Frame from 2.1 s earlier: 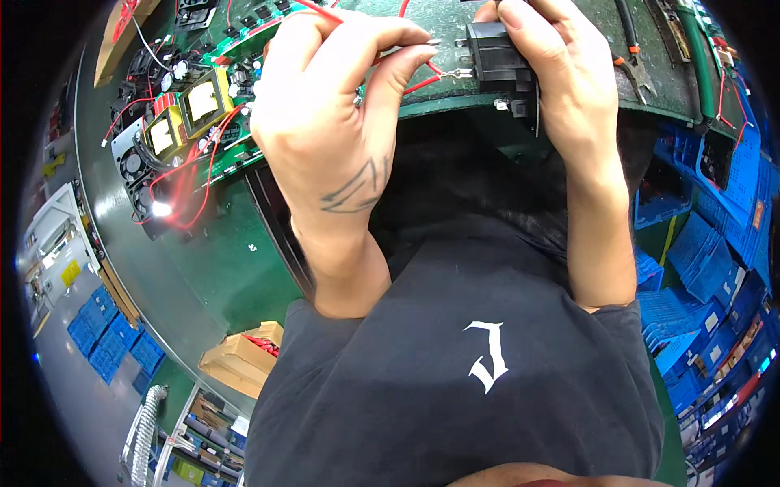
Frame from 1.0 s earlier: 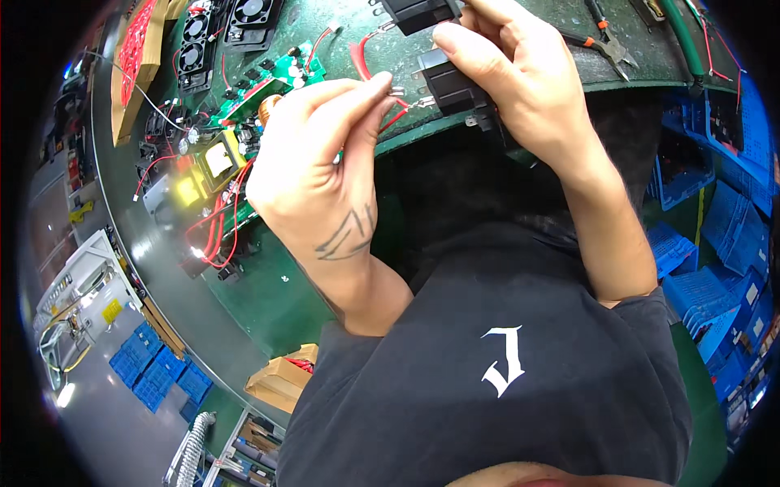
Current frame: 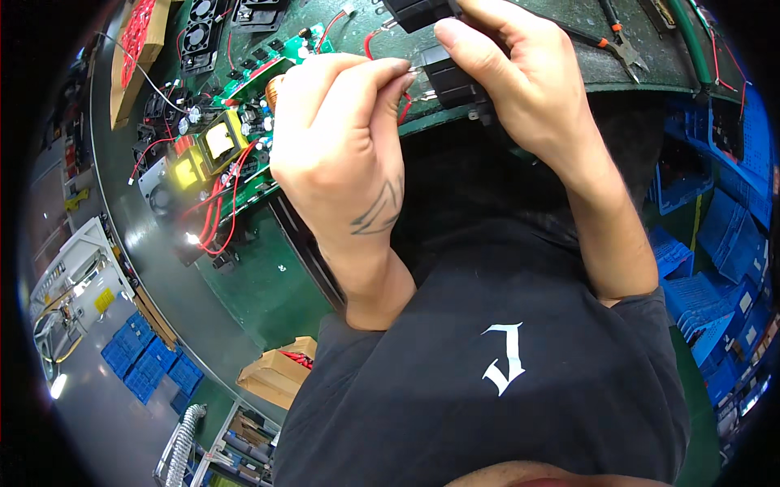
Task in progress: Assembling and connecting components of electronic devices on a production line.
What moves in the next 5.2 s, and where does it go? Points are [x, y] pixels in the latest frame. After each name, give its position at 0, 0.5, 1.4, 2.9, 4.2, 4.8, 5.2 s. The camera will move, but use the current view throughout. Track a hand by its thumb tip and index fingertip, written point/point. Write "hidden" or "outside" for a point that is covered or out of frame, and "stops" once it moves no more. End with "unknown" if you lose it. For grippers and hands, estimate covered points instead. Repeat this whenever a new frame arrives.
black power socket panel: [451, 55] [455, 34] [461, 22] [460, 25] [450, 21] stops
left hand: [398, 72]/[391, 59] [394, 67]/[382, 44] [371, 12]/outside [348, 23]/[347, 1] [281, 45]/[271, 13] [215, 215]/[185, 193] [162, 235]/[155, 226]
right hand: [453, 28]/[444, 3] [493, 60]/outside [461, 28]/outside [458, 39]/outside [443, 13]/outside [450, 28]/outside [444, 38]/outside

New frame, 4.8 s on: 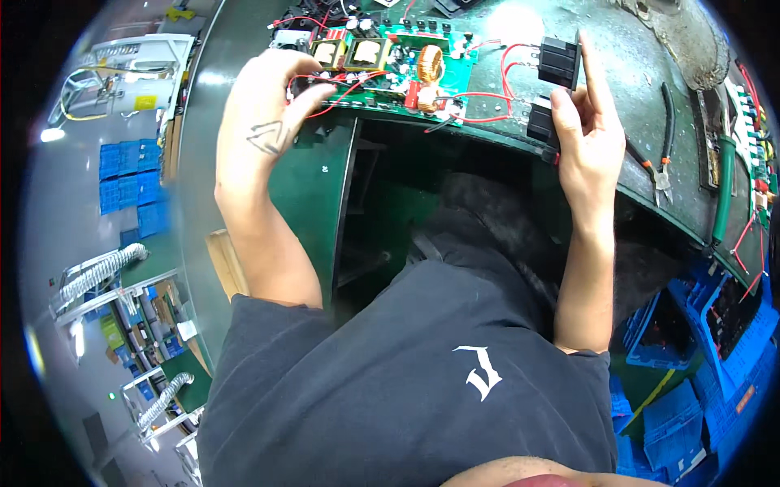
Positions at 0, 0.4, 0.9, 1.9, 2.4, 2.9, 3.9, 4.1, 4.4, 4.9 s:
black power socket panel: [556, 93] [554, 90] [552, 95] [562, 90] [559, 89] [552, 77] [535, 96] [534, 95] [534, 100] [533, 102]
left hand: [326, 93]/[320, 63] [276, 75]/[279, 64] [405, 90]/[407, 41] [414, 108]/[430, 114] [463, 132]/[461, 121] [491, 106]/[489, 76] [503, 133]/[499, 121] [503, 136]/[496, 123] [505, 131]/[493, 125] [501, 119]/[490, 119]
right hand: [552, 94]/[583, 42] [545, 98]/[580, 42] [552, 104]/[583, 46] [556, 100]/[590, 46] [556, 92]/[586, 42] [553, 65]/[557, 41] [567, 74]/[540, 65] [572, 87]/[550, 81] [562, 85]/[550, 86] [550, 75]/[542, 82]

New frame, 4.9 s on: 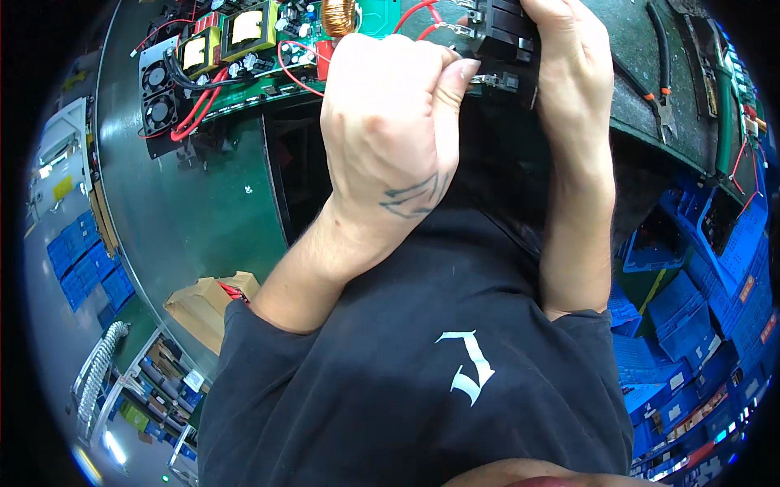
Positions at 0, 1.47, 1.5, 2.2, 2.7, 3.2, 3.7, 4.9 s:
left hand: [464, 64]/[447, 67] [463, 82]/[475, 60] [464, 85]/[475, 60] [404, 114]/[455, 62] [398, 108]/[425, 57] [412, 76]/outside [448, 107]/[472, 82] [440, 78]/[444, 62]
right hand: outside/[510, 6] outside outside [545, 11]/outside [591, 21]/[546, 16] [546, 2]/[513, 9] outside/[501, 3] outside/[510, 7]

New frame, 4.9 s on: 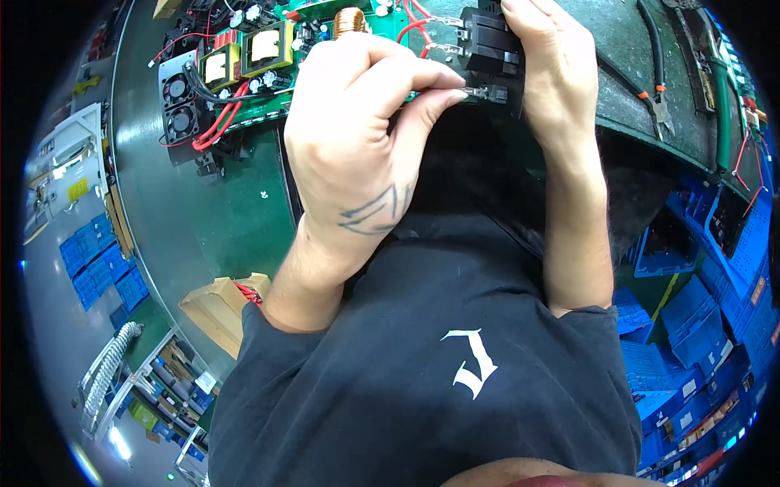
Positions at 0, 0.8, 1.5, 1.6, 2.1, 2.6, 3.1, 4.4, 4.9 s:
black power socket panel: [492, 45] [502, 40] [504, 42] [497, 40] [501, 42] [490, 38] outside [290, 27] [108, 138]
green circuit board with yellow transformers: [278, 55] [278, 55] [278, 55] [278, 55] [278, 55] [278, 55] [278, 55] [104, 91] [84, 210]
left hand: [441, 88]/[443, 74] [444, 94]/[446, 75] [464, 97]/[459, 81] [463, 97]/[459, 80] [457, 94]/[459, 74] [462, 98]/[459, 77] [441, 121]/[457, 86] unknown
right hand: [532, 7]/[502, 18] [521, 4]/[501, 21] [586, 28]/[545, 37] [546, 11]/[514, 27] [527, 8]/[505, 25] [536, 28]/[523, 20] [530, 19]/outside [634, 158]/[638, 112] [608, 140]/[603, 93]

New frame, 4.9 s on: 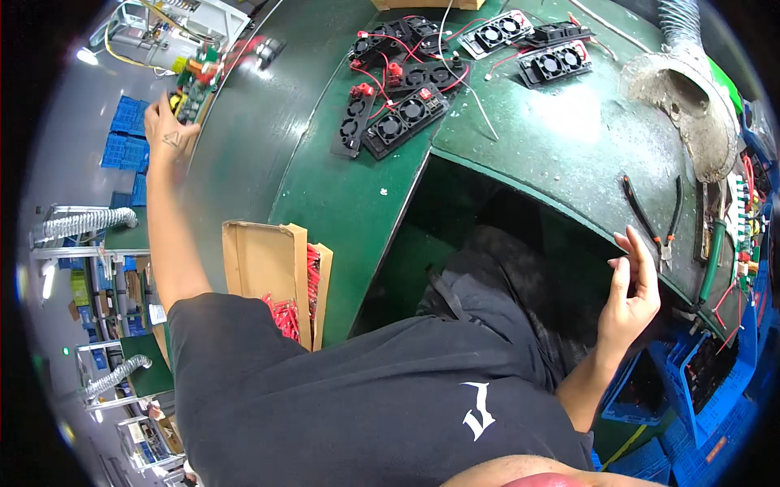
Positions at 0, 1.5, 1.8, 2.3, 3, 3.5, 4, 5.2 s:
black power socket panel: [263, 52] [264, 120] [264, 120] [264, 120] hidden hidden hidden hidden
green circuit board with yellow transformers: [199, 83] [239, 181] stops
black dual-fan panel: [406, 122] [408, 115] [405, 119] [403, 110] [420, 72] [385, 6] [417, 20] [438, 30]
black dual-fan panel: [353, 121] [353, 121] [353, 121] [353, 121] [353, 121] [353, 121] [353, 121] outside
left hand: [191, 124]/[165, 89] [401, 146]/[391, 101] [392, 144]/[389, 109] [387, 131]/[383, 99] [419, 102]/[413, 55] [372, 30]/outside [393, 33]/outside outside
right hand: [624, 260]/[631, 229] [608, 267]/[607, 244] [609, 274]/[606, 254] [615, 280]/[611, 261] [616, 289]/[613, 272] [615, 284]/[612, 267] [617, 289]/[613, 273] [621, 292]/[618, 276]

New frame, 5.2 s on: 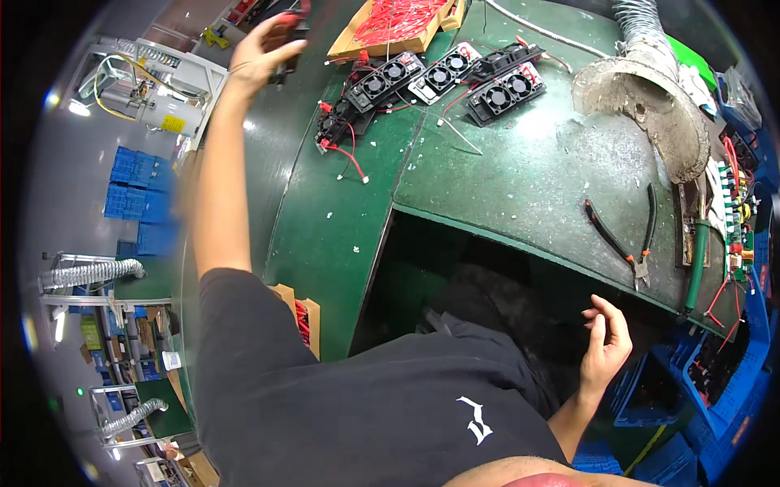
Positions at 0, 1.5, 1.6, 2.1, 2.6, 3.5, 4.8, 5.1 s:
black dual-fan panel: [290, 43] hidden hidden [358, 70] stops
green circuit board with red wires: [735, 217] [735, 217] [735, 217] [735, 217] [735, 217] [738, 193] [769, 274] hidden
white work glove: [718, 207] [718, 207] [718, 207] [718, 207] [718, 207] [722, 200] hidden [738, 252]
left hand: [302, 45]/[298, 18] [355, 107]/[361, 63] [358, 111]/[362, 64] [227, 283]/[200, 236] [330, 274]/[324, 234] [398, 265]/[404, 245] [754, 241]/[755, 236] [727, 223]/[729, 213]
right hand: [600, 313]/[596, 297] [596, 326]/[593, 312] [597, 319]/[592, 303] [518, 373]/[504, 360] [747, 232]/[767, 221] [747, 237]/[761, 185] unknown

